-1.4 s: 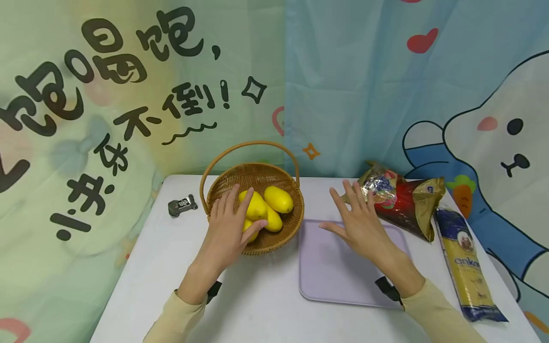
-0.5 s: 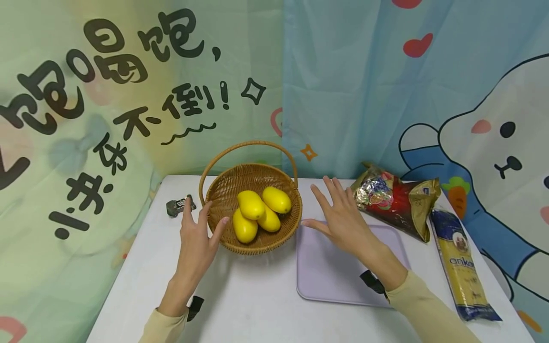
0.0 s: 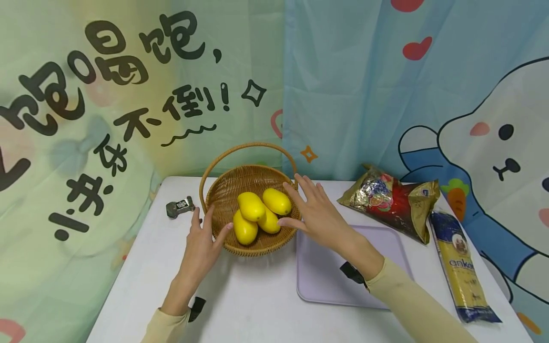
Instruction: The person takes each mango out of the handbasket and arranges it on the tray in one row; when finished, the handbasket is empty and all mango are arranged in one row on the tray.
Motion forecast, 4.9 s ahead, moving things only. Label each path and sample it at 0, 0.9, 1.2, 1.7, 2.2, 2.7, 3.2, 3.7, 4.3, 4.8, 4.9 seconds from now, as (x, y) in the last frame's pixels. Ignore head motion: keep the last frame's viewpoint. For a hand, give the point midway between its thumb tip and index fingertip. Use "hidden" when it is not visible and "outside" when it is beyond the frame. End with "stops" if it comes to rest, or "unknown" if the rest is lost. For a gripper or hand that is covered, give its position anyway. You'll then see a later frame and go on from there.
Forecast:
yellow mango: (250, 206) (250, 206) (250, 206) (248, 207) (247, 207) (253, 201) (281, 197) (319, 202) (321, 232) (313, 241) (311, 241)
right hand: (289, 201) (257, 199) (254, 203) (253, 206) (251, 207) (258, 202) (286, 200) (323, 204) (323, 230) (316, 238) (315, 238)

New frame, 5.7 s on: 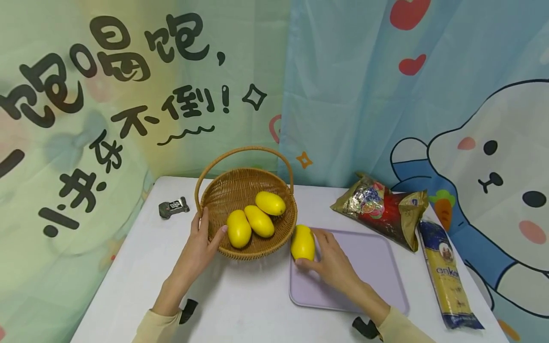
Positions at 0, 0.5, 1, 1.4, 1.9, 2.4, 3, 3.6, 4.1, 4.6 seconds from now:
yellow mango: (270, 203) (270, 203) (270, 203) (271, 204) (270, 204) (267, 205) (263, 204) (275, 201) (315, 204) (331, 228)
right hand: (310, 241) (312, 206) (272, 190) (269, 195) (275, 199) (274, 204) (269, 203) (280, 201) (319, 204) (334, 225)

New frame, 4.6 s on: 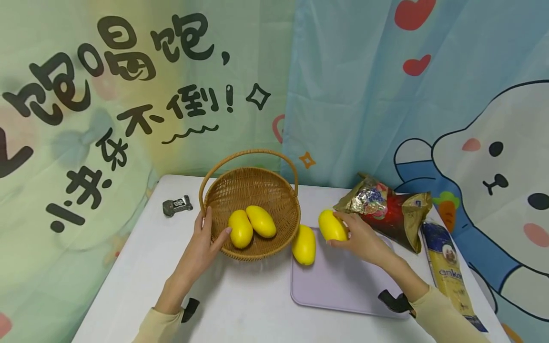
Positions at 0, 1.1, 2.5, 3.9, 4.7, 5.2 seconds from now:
yellow mango: (333, 228) (326, 245) stops
right hand: (336, 225) (329, 241) (325, 172) (264, 213) (261, 213) (264, 210)

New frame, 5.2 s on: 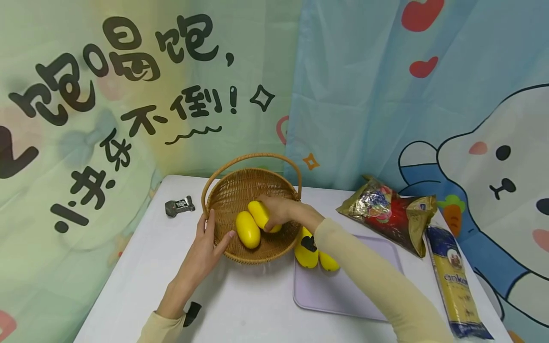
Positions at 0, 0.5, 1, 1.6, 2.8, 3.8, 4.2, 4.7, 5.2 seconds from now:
yellow mango: (262, 215) (274, 209) (309, 206) (362, 224) (357, 253) stops
right hand: (267, 212) (279, 207) (313, 205) (364, 221) (360, 248) (336, 208) (286, 203) (253, 213) (247, 224)

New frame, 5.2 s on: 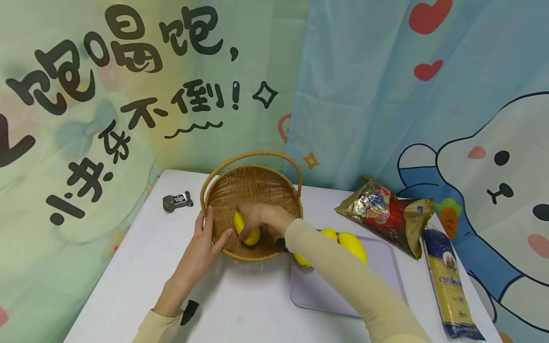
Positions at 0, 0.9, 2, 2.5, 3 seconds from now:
yellow mango: (245, 228) (258, 212) (363, 227) (380, 253) (378, 260)
right hand: (246, 221) (259, 208) (361, 224) (376, 247) (374, 253)

